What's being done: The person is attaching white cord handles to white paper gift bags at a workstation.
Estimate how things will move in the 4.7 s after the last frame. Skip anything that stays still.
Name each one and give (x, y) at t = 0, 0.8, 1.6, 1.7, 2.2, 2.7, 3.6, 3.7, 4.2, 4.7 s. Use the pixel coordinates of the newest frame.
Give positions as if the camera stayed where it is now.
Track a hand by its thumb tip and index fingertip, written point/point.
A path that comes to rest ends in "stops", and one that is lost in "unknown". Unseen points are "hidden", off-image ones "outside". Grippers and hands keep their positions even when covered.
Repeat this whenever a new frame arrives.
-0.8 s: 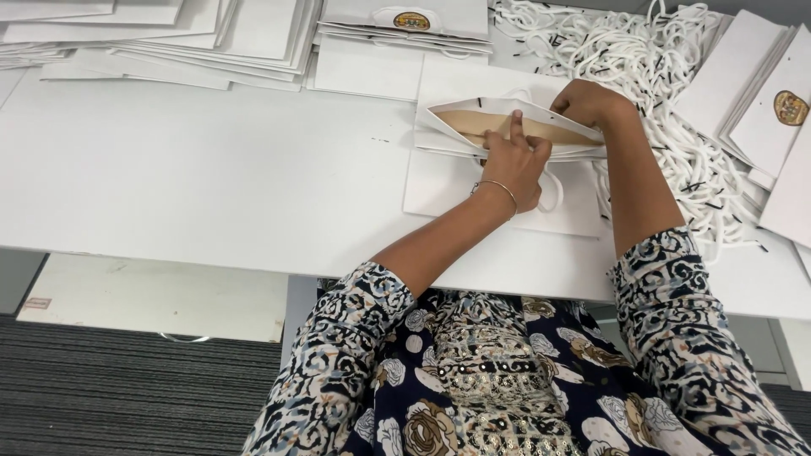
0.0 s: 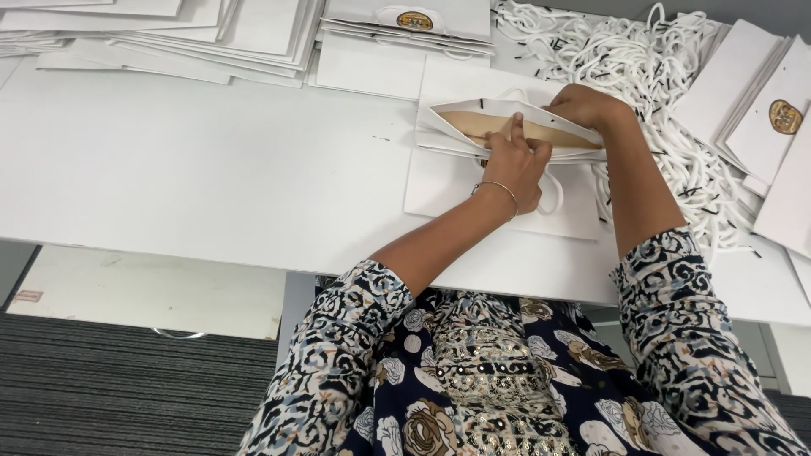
white cord handle with black tips: (520, 92) (540, 98) (561, 103) (565, 102) (578, 92) (574, 95) (571, 107) (570, 108) (559, 94) (566, 104)
right hand: (553, 119)/(550, 119) (555, 113)/(552, 103) (563, 115)/(553, 101) (562, 115)/(552, 101) (564, 115)/(557, 93) (563, 113)/(558, 93) (568, 125)/(560, 100) (572, 136)/(564, 112) (557, 117)/(556, 114) (571, 86)/(565, 96)

